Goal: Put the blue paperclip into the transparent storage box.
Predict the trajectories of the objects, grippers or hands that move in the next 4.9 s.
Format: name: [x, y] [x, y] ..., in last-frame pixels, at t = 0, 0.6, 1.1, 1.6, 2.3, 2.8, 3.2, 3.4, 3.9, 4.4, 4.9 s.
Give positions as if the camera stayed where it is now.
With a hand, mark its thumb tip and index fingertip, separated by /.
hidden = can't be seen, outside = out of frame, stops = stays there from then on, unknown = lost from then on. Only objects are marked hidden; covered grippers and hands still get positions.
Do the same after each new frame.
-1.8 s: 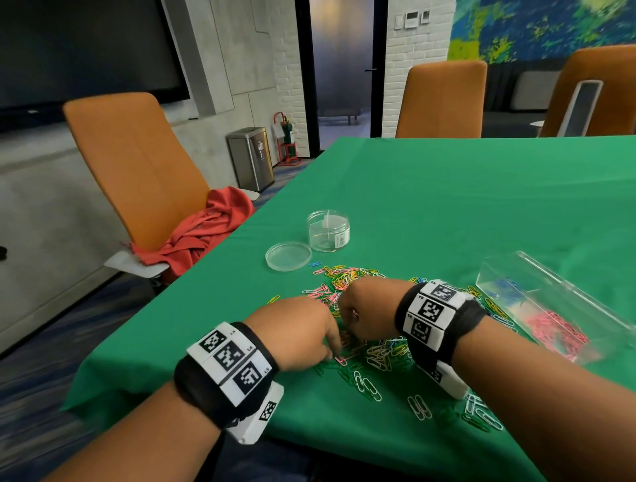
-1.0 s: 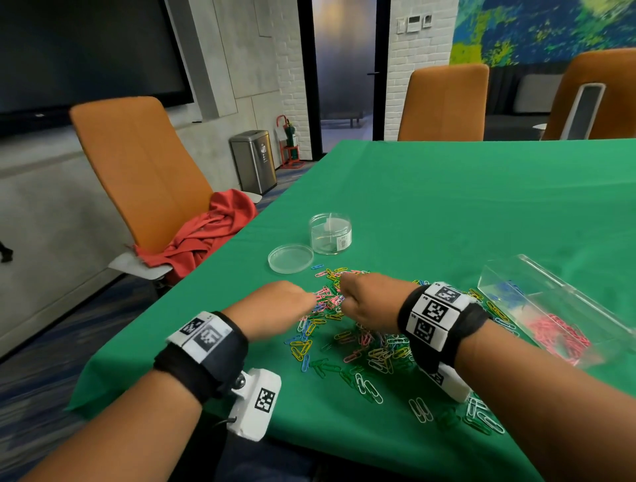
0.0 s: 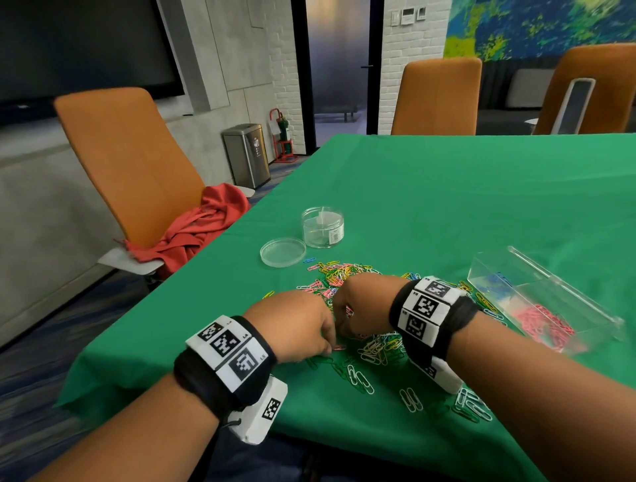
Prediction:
pink paperclip: [338, 347] [338, 326] [338, 307] hidden hidden hidden hidden hidden hidden hidden hidden
left hand: [334, 346]/[341, 340] [324, 334]/[323, 337] [347, 307]/[338, 307] [460, 260]/[463, 271] [566, 296]/[583, 293] [520, 253]/[539, 257] [574, 265]/[589, 270] [455, 253]/[471, 249] [264, 298]/[274, 294] [283, 298]/[278, 297] [274, 289]/[284, 286]
right hand: [341, 323]/[337, 323] [336, 315]/[334, 317] [407, 266]/[410, 270] [567, 287]/[559, 294] [618, 326]/[573, 294] [581, 305]/[546, 277] [621, 319]/[588, 280] [591, 308]/[574, 274] [373, 286]/[357, 291] [318, 274]/[321, 280] [326, 260]/[310, 253]

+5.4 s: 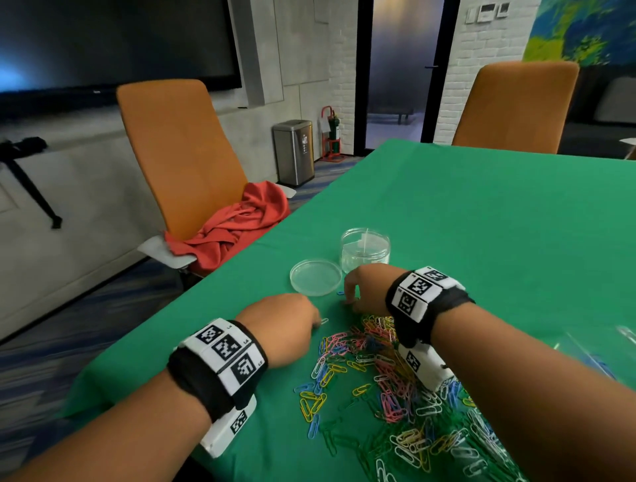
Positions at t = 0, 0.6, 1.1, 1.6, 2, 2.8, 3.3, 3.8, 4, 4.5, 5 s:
pink paperclip: hidden hidden hidden [411, 280] [443, 285] [531, 299] hidden hidden hidden hidden hidden
pink paperclip: hidden hidden [314, 346] [314, 346] [323, 331] [344, 294] [610, 344] hidden hidden hidden hidden
left hand: [299, 328]/[313, 331] [332, 340]/[334, 336] [315, 276]/[302, 290] [325, 293]/[329, 303] [332, 329]/[328, 333] [353, 301]/[340, 302] [600, 343]/[580, 349] outside outside [536, 365]/[548, 353] [357, 366]/[389, 323]
right hand: [355, 301]/[350, 297] [398, 273]/[388, 274] [384, 324]/[367, 329] [413, 281]/[416, 284] [380, 300]/[381, 308] [515, 294]/[525, 292] outside outside outside outside outside

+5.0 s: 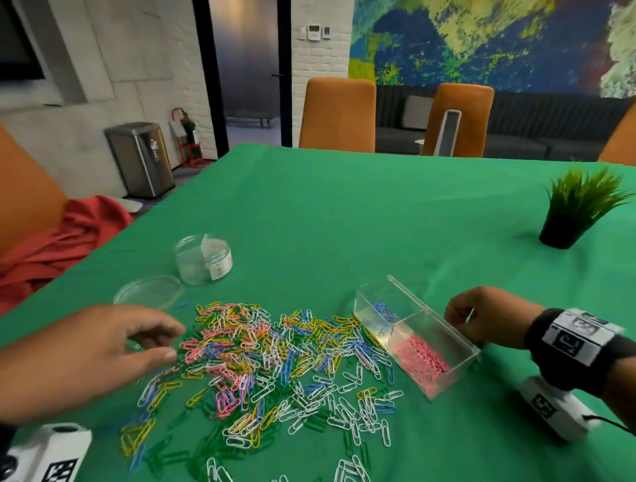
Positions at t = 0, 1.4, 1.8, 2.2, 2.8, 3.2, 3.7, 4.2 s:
left hand: [175, 376]/[199, 324] [150, 382]/[162, 362] [155, 377]/[164, 357] [159, 373]/[166, 354] [128, 361]/[144, 355] [124, 357]/[118, 364] [165, 388]/[187, 404] [171, 399]/[189, 395]
right hand: [459, 328]/[450, 328] [466, 327]/[465, 330] [475, 328]/[471, 332] [468, 326]/[468, 331] [446, 354]/[435, 352] [352, 372]/[343, 368] [228, 397]/[223, 397] [244, 390]/[237, 392]

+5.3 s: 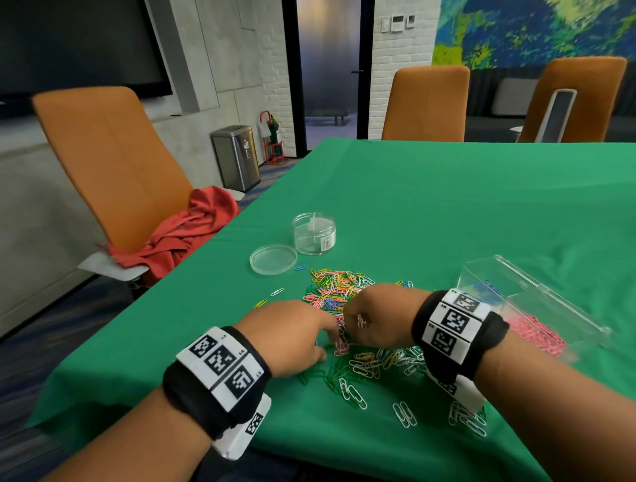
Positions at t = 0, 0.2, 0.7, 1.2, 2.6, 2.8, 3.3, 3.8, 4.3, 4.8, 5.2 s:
pink paperclip: [341, 351] [341, 351] [325, 355] [313, 296] hidden hidden hidden hidden hidden hidden hidden
left hand: [328, 354]/[340, 334] [328, 356]/[337, 344] [321, 350]/[323, 348] [313, 286]/[301, 302] [319, 324]/[301, 328] [292, 333]/[301, 312] [385, 297]/[394, 310] [571, 301]/[589, 312] [338, 275]/[348, 276] [320, 306]/[327, 309] [335, 322]/[330, 318]
right hand: [357, 330]/[353, 335] [364, 323]/[359, 330] [352, 343]/[354, 338] [354, 338]/[367, 336] [355, 339]/[356, 337] [360, 338]/[357, 343] [537, 304]/[550, 305] [606, 351]/[589, 335] [620, 369]/[596, 346] [398, 316]/[371, 326] [357, 322]/[353, 318]

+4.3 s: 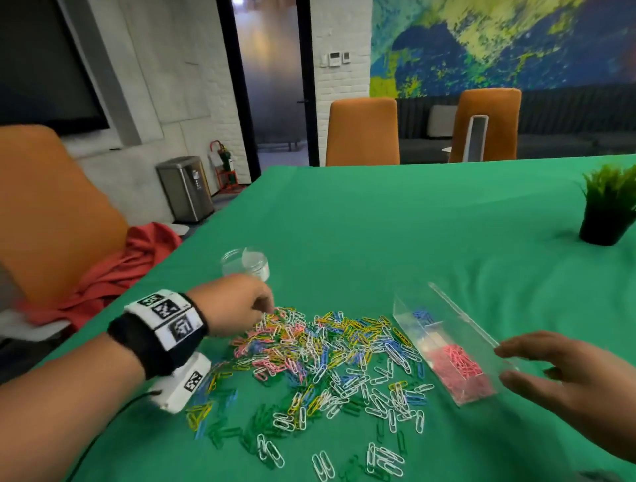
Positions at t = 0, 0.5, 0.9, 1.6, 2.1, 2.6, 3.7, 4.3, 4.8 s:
left hand: [260, 316]/[272, 315] [244, 352]/[252, 353] [259, 367]/[254, 363] [242, 339]/[239, 352] [247, 336]/[230, 349] [261, 354]/[257, 356] [246, 333]/[230, 345] [256, 316]/[233, 338] [268, 342]/[253, 356]
right hand: [501, 391]/[489, 366] [319, 354]/[294, 368] [280, 365]/[277, 360] [288, 349]/[272, 345] [277, 349]/[269, 354] [285, 363]/[282, 365] [283, 365]/[281, 365] [278, 344]/[292, 349] [267, 331]/[296, 344]

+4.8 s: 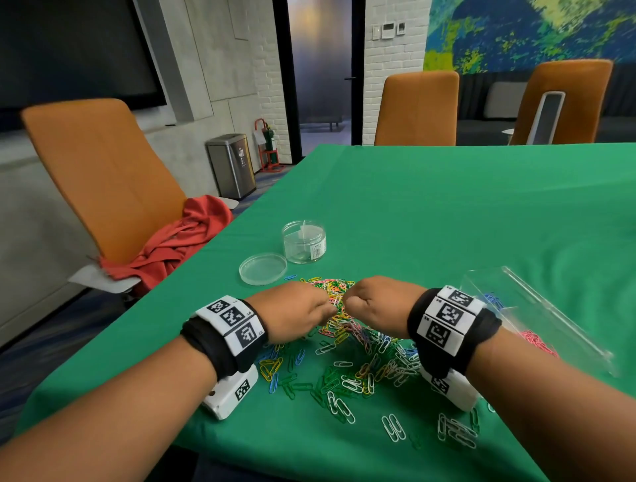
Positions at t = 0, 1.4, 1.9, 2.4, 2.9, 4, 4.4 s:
left hand: [334, 310]/[319, 321] [555, 316]/[597, 326] [400, 292]/[412, 294] [291, 322]/[288, 318] [310, 281]/[316, 280] [266, 287]/[272, 283] [282, 304]/[282, 297]
right hand: [338, 297]/[365, 313] [578, 376]/[556, 312] [584, 376]/[556, 314] [406, 334]/[388, 321] [338, 270]/[327, 271] [320, 281]/[313, 282] [330, 275]/[327, 274]

